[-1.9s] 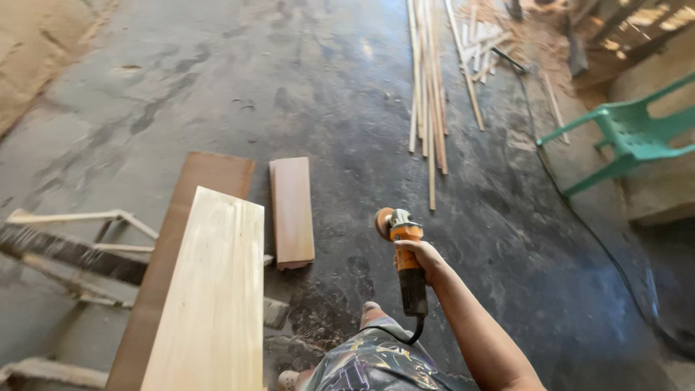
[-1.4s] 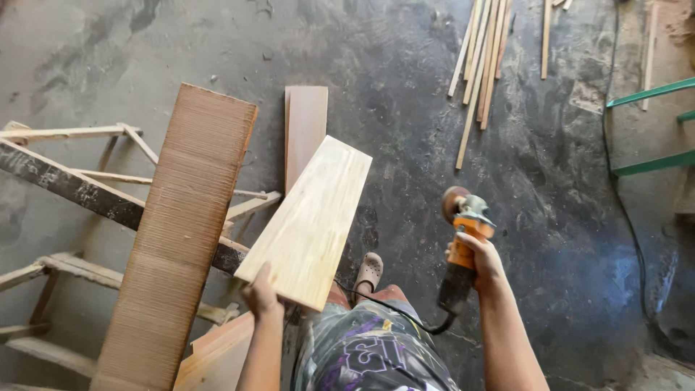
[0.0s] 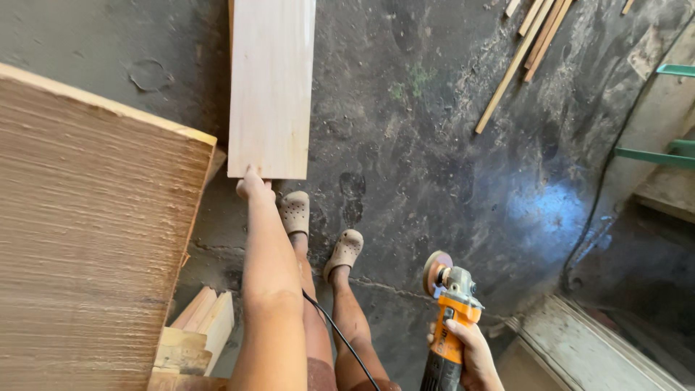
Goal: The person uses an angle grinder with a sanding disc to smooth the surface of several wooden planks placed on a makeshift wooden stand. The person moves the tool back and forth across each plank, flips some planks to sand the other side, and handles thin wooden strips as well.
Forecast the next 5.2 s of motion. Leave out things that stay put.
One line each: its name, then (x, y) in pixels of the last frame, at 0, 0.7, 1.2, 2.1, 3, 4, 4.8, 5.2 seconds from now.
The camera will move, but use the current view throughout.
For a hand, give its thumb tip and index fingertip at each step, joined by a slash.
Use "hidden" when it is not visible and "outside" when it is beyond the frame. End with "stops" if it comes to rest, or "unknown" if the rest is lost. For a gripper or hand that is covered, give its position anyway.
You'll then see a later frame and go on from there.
orange angle grinder: (451, 331) (446, 347) outside outside outside outside outside outside
smooth pale wooden plank: (271, 76) (258, 102) stops
wooden plank with a dark knot: (218, 329) (218, 329) (218, 329) (131, 344) outside (20, 334) outside outside
left hand: (253, 166)/(253, 167) (267, 221)/(271, 222) outside outside outside outside outside outside
right hand: (451, 323)/(442, 309) (441, 343)/(434, 312) outside outside outside outside outside outside

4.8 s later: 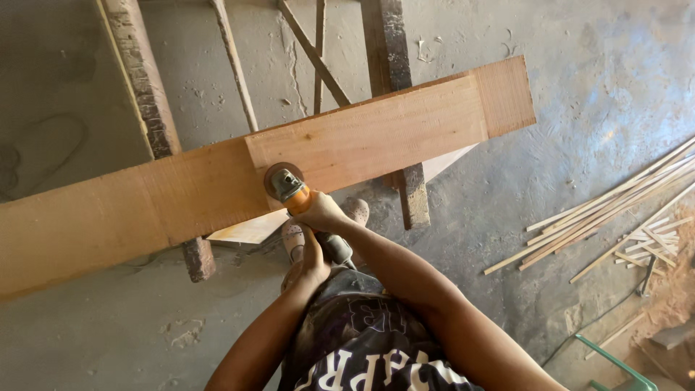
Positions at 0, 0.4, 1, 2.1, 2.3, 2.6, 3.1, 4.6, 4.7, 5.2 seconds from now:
orange angle grinder: (306, 209) (344, 204) (451, 177) (326, 189) (308, 193) (285, 198) (274, 212) (372, 194) (385, 195) (300, 187)
left hand: (302, 222)/(325, 221) (336, 215)/(358, 217) (443, 182)/(452, 203) (314, 192)/(341, 202) (295, 196)/(323, 207) (274, 204)/(303, 211) (260, 225)/(285, 217) (357, 201)/(376, 215) (368, 197)/(384, 217) (282, 199)/(306, 194)
right hand: (292, 221)/(303, 208) (332, 214)/(343, 199) (439, 172)/(441, 173) (306, 187)/(317, 189) (286, 191)/(298, 193) (264, 201)/(277, 200) (252, 220)/(268, 210) (352, 194)/(358, 192) (367, 186)/(370, 186) (282, 191)/(297, 185)

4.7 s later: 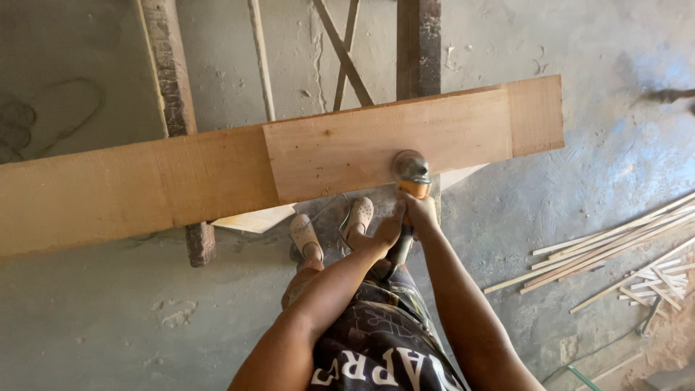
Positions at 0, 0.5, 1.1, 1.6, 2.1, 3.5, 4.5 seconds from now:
orange angle grinder: (412, 202) (327, 184) (443, 155) (493, 150) (468, 146) (334, 163) (348, 171)
left hand: (394, 202)/(406, 224) (307, 195)/(330, 192) (426, 158)/(447, 171) (482, 151)/(494, 177) (457, 145)/(474, 169) (321, 166)/(352, 180) (330, 178)/(358, 185)
right hand: (396, 191)/(398, 192) (311, 187)/(325, 182) (432, 151)/(435, 152) (484, 141)/(485, 146) (453, 140)/(457, 145) (314, 162)/(326, 162) (330, 169)/(342, 168)

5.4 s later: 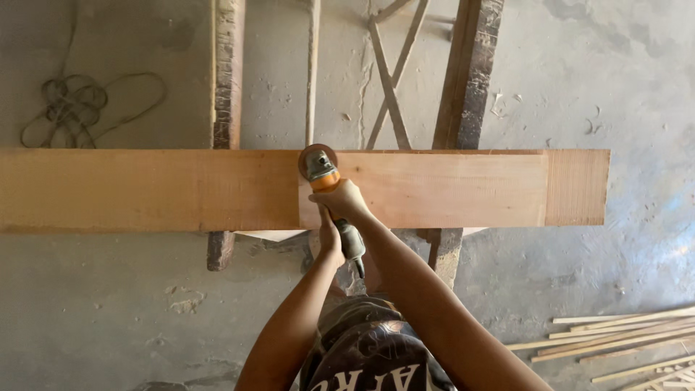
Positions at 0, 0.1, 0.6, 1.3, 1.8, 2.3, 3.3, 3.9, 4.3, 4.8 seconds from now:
orange angle grinder: (332, 198) (321, 198) (369, 201) (444, 194) (493, 192) (518, 192) (444, 203) (376, 210) (459, 224) (513, 229)
left hand: (320, 204)/(349, 213) (310, 205)/(338, 212) (354, 205)/(378, 212) (430, 195)/(445, 206) (483, 189)/(500, 215) (510, 189)/(522, 217) (430, 202)/(450, 226) (363, 215)/(382, 219) (444, 232)/(458, 244) (502, 228)/(508, 256)
right hand: (313, 199)/(329, 196) (303, 200)/(318, 195) (351, 200)/(362, 198) (431, 189)/(437, 192) (478, 186)/(480, 190) (504, 185)/(506, 190) (428, 197)/(433, 200) (366, 209)/(376, 206) (450, 222)/(456, 223) (505, 219)/(504, 221)

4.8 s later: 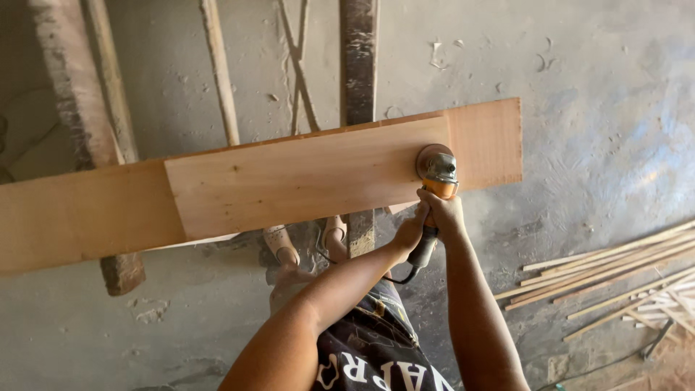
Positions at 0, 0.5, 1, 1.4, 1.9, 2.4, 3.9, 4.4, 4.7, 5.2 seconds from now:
orange angle grinder: (434, 201) (364, 205) (274, 202) (228, 206) (213, 231) (352, 195) (437, 153) (317, 182) (299, 189) (419, 166)
left hand: (423, 201)/(436, 229) (352, 205)/(373, 230) (258, 203)/(293, 224) (209, 212)/(251, 222) (210, 238)/(245, 234) (337, 198)/(358, 212) (421, 156)/(439, 182) (305, 191)/(330, 196) (301, 197)/(322, 199) (407, 169)/(426, 187)
right hand: (421, 192)/(423, 194) (347, 198)/(353, 199) (254, 198)/(268, 203) (205, 208)/(224, 206) (186, 241)/(210, 230) (330, 191)/(338, 191) (418, 146)/(423, 151) (297, 185)/(312, 181) (288, 198)/(304, 189) (405, 160)/(412, 162)

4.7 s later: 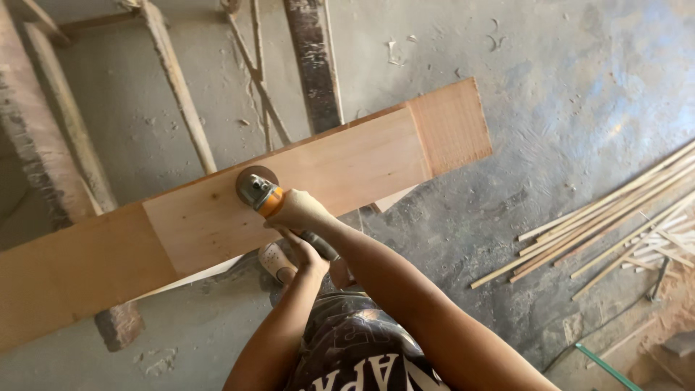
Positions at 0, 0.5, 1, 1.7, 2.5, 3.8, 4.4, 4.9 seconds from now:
orange angle grinder: (282, 213) (395, 167) (425, 184) (350, 211) (399, 195) (322, 247) (280, 269) (383, 242)
left hand: (287, 220)/(308, 216) (384, 172)/(406, 185) (411, 185)/(432, 208) (335, 220)/(360, 230) (387, 200)/(410, 210) (308, 253)/(335, 258) (281, 274)/(309, 272) (368, 247)/(391, 257)
right hand: (273, 226)/(287, 212) (379, 165)/(387, 165) (409, 178)/(414, 181) (331, 214)/(340, 212) (384, 194)/(392, 193) (301, 252)/(313, 246) (261, 290)/(275, 276) (369, 246)/(376, 240)

